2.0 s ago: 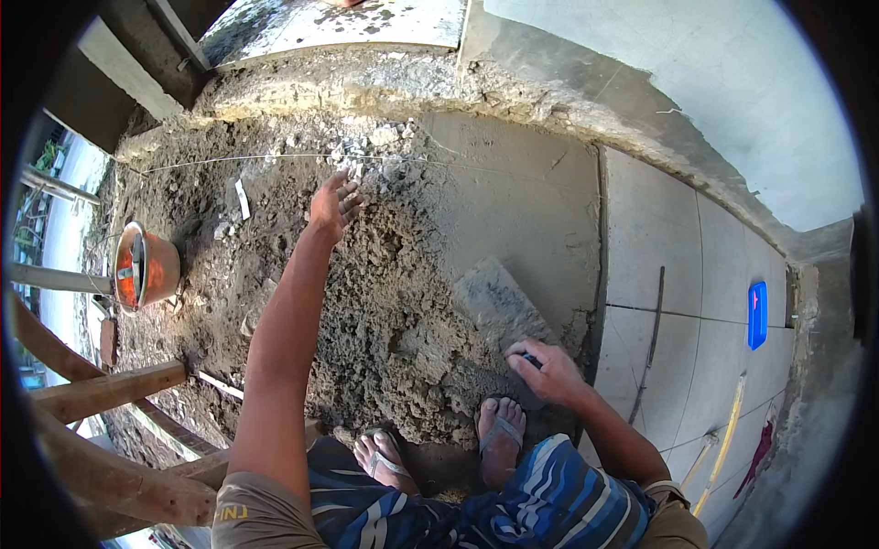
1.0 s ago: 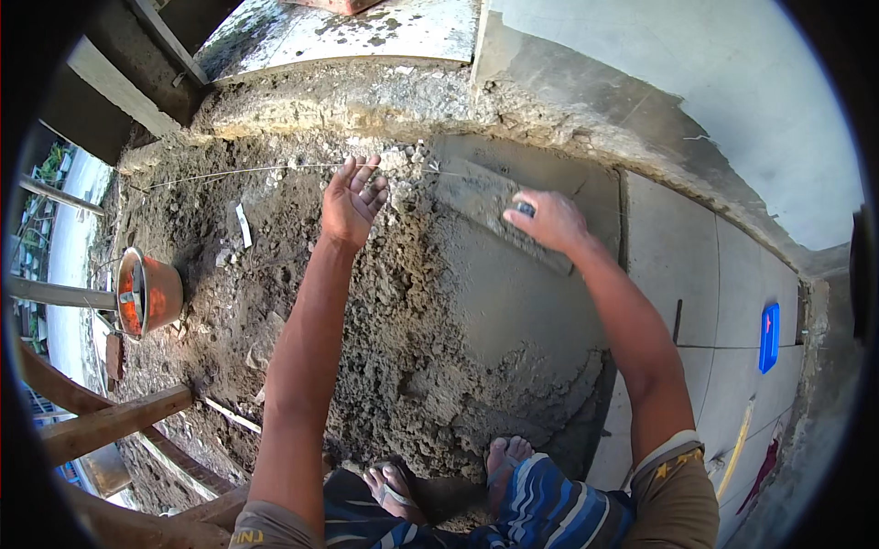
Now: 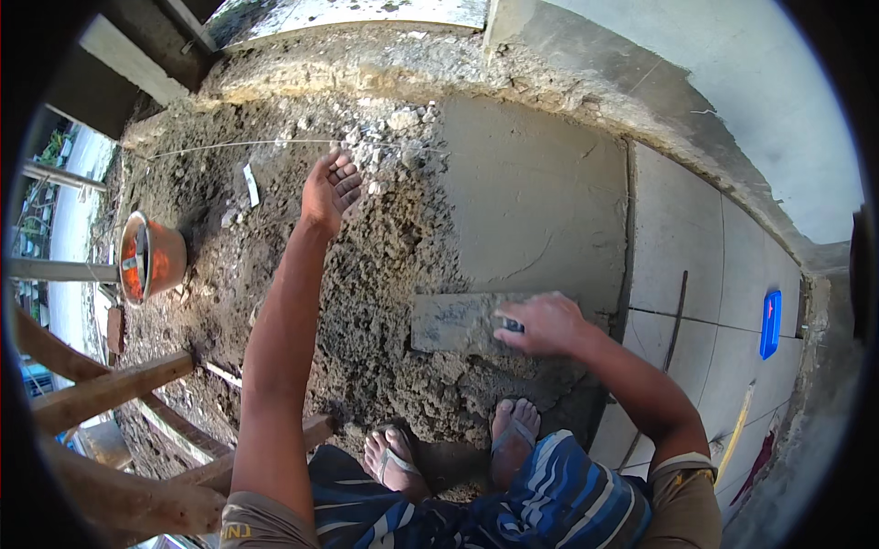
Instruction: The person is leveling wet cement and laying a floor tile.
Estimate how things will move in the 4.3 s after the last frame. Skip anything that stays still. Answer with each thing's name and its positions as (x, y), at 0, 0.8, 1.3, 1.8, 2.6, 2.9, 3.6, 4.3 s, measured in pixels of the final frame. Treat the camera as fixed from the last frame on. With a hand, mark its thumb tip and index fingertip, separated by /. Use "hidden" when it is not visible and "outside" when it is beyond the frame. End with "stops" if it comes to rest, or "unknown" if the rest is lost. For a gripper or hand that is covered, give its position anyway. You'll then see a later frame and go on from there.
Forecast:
rectangular cement hand float: (492, 324) (551, 402) (501, 395) (486, 394) (449, 314) (499, 283) (489, 231) (506, 181)
left hand: (332, 151)/(344, 161) (317, 194)/(317, 201) (331, 197)/(332, 203) (354, 156)/(357, 159) (347, 129)/(364, 128) (355, 130)/(369, 127) (356, 130)/(375, 129) (363, 129)/(381, 130)
right hand: (504, 335)/(509, 314) (559, 421)/(566, 397) (481, 409)/(495, 395) (458, 407)/(471, 389) (464, 307)/(452, 313) (510, 304)/(521, 283) (503, 234)/(504, 221) (510, 178)/(515, 167)

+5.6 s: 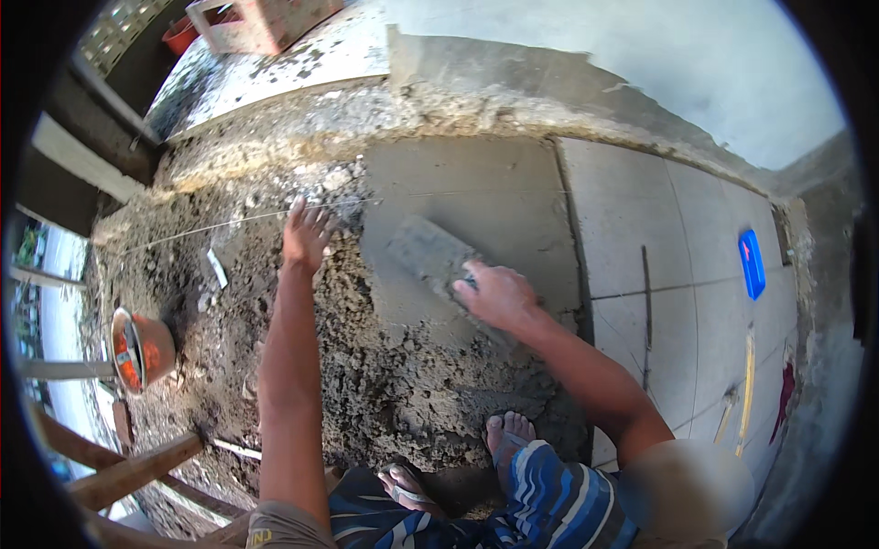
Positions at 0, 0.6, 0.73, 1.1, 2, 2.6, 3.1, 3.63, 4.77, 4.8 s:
rectangular cement hand float: (450, 276) (434, 226) (482, 219) (549, 214) (463, 249) (453, 205) (463, 320) (431, 323) (432, 203) (428, 204)
left hand: (299, 201)/(311, 203) (296, 196)/(314, 193) (296, 195)/(314, 192) (299, 195)/(316, 192) (307, 190)/(323, 189) (309, 190)/(329, 188) (315, 189)/(332, 188) (288, 226)/(300, 228) (303, 193)/(318, 188) (304, 192)/(317, 187)
right hand: (462, 285)/(475, 269) (434, 227)/(443, 221) (478, 211)/(488, 208) (552, 201)/(561, 200) (467, 249)/(476, 244) (457, 202)/(464, 189) (476, 329)/(479, 314) (444, 345)/(452, 324) (428, 201)/(440, 190) (424, 199)/(435, 189)

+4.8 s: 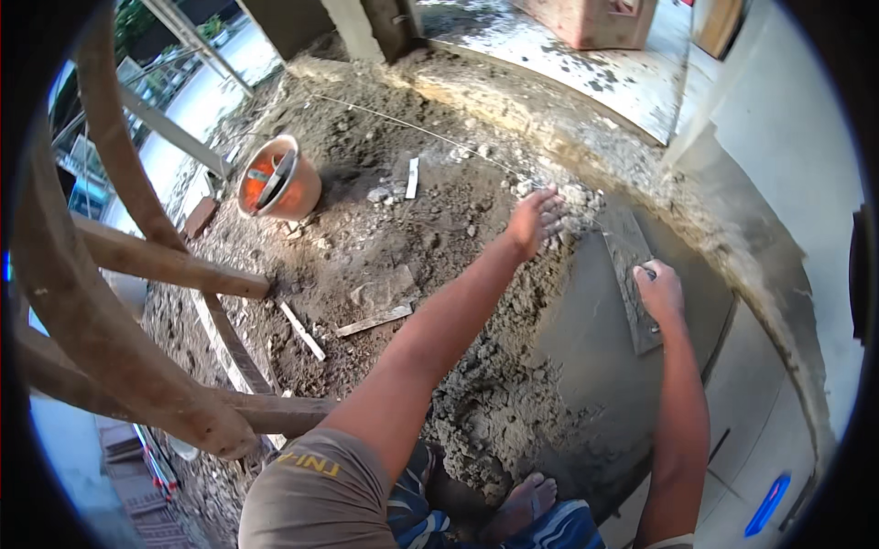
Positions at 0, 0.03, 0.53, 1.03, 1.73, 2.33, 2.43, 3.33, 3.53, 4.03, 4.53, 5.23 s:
rectangular cement hand float: (633, 277) (630, 275) (558, 384) (549, 410) (644, 328) (571, 358) (548, 387) (621, 270) (638, 282) (620, 270) (655, 300) (679, 328)
left hand: (548, 187)/(554, 190) (551, 187)/(555, 189) (549, 196)/(553, 196) (537, 207)/(546, 207) (549, 182)/(552, 186) (546, 190)/(551, 194) (550, 190)/(554, 194) (555, 187)/(566, 195) stops
right hand: (634, 274)/(643, 272) (632, 270)/(641, 267) (566, 400)/(577, 387) (557, 432)/(569, 415) (653, 327)/(661, 328) (572, 372)/(581, 362) (556, 400)/(565, 388) (617, 252)/(619, 257) (640, 267)/(637, 271) (617, 254)/(614, 258) (658, 285)/(653, 287) (682, 318)/(676, 320)

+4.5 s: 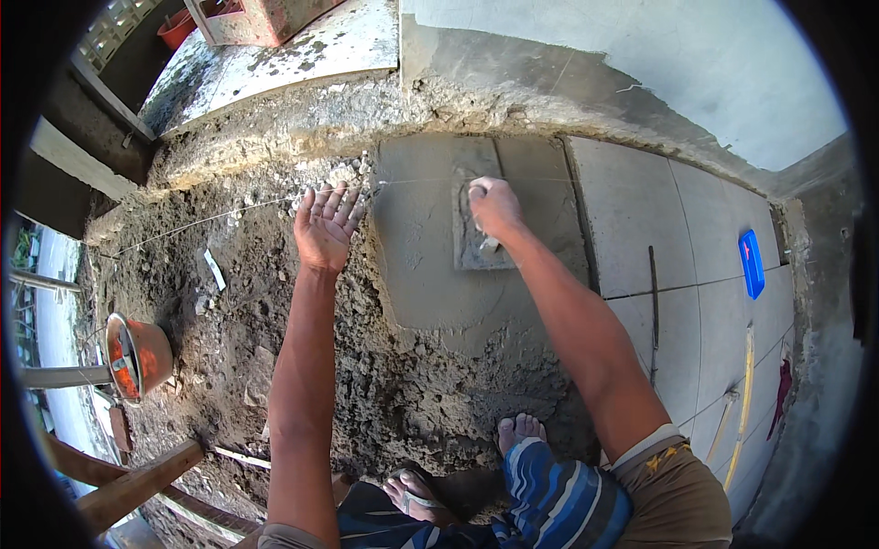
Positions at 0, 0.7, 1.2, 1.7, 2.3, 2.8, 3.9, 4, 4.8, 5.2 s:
rectangular cement hand float: (481, 203) (525, 207) (426, 305) (569, 308) (421, 336) (458, 293) (501, 317) (510, 313) (528, 431) (389, 432)
left hand: (307, 190)/(331, 185) (312, 191)/(334, 187) (310, 190)/(333, 186) (319, 193)/(339, 190) (318, 192)/(337, 191) (320, 191)/(340, 191) (303, 208)/(317, 209) (304, 207)/(320, 208) (351, 213)/(349, 219) (312, 238)/(309, 240)
right hand: (472, 189)/(470, 194) (520, 197)/(517, 202) (434, 320)/(427, 315) (574, 306)/(570, 300) (434, 357)/(427, 351) (467, 311)/(460, 307) (515, 330)/(510, 321) (518, 326)/(513, 317) (545, 457)/(548, 434) (400, 435)/(398, 423)

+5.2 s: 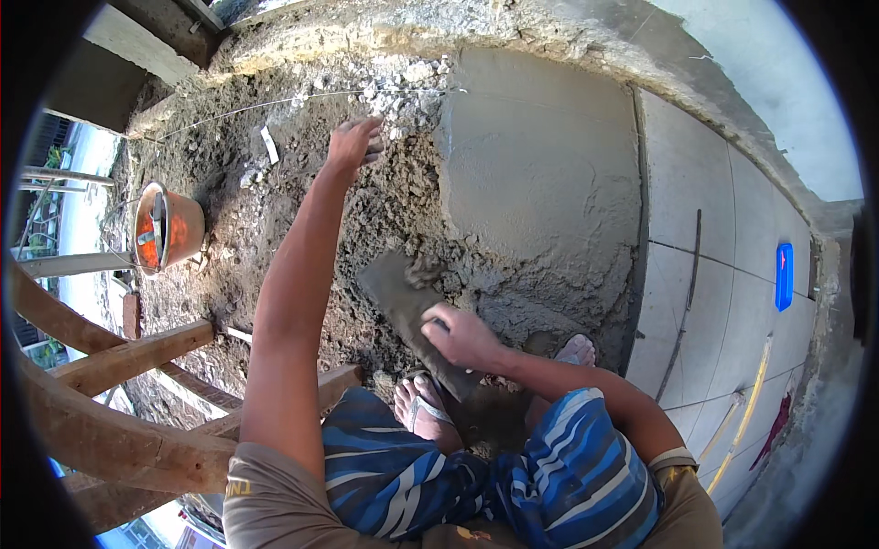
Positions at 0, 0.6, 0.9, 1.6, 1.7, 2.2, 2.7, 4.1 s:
rectangular cement hand float: (419, 324) (513, 307) (578, 288) (624, 191) (625, 177) (614, 184) (595, 243) (567, 226)
left hand: (382, 117)/(376, 124) (381, 106)/(382, 113) (388, 84)/(389, 95) (383, 59)/(392, 70) (380, 57)/(390, 67) (381, 56)/(391, 67) (386, 62)/(400, 74) (384, 75)/(399, 85)
right hand: (430, 327)/(429, 317) (527, 333)/(533, 311) (595, 296)/(589, 288) (630, 198)/(638, 195) (629, 174)/(637, 173) (619, 179)/(627, 180) (604, 255)/(611, 251) (573, 238)/(581, 229)

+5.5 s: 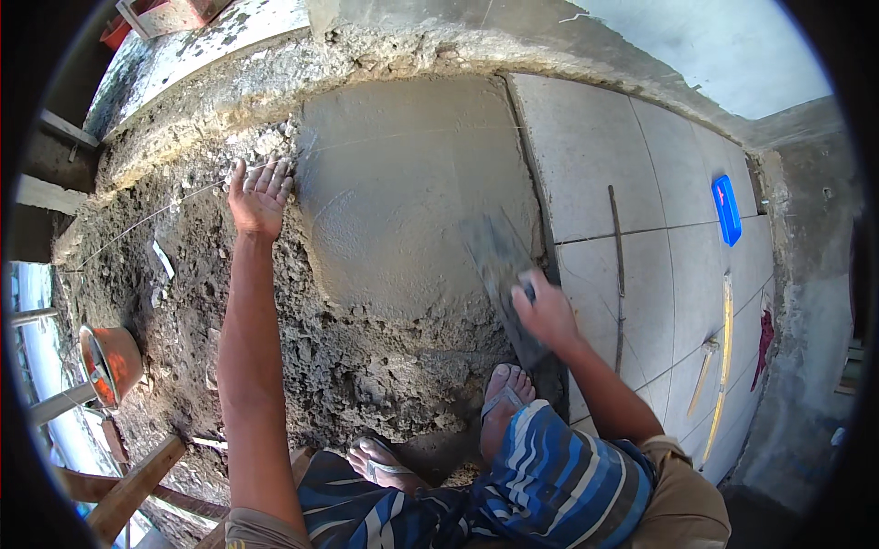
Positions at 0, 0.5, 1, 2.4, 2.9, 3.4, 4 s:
rectangular cement hand float: (511, 284) (488, 236) (503, 251) (383, 275) (523, 320) (413, 328) (382, 329)
right hand: (518, 290)/(528, 282) (493, 230)/(501, 224) (511, 250)/(519, 240) (396, 281)/(402, 261) (535, 325)/(543, 310) (426, 346)/(432, 325) (400, 348)/(405, 330)

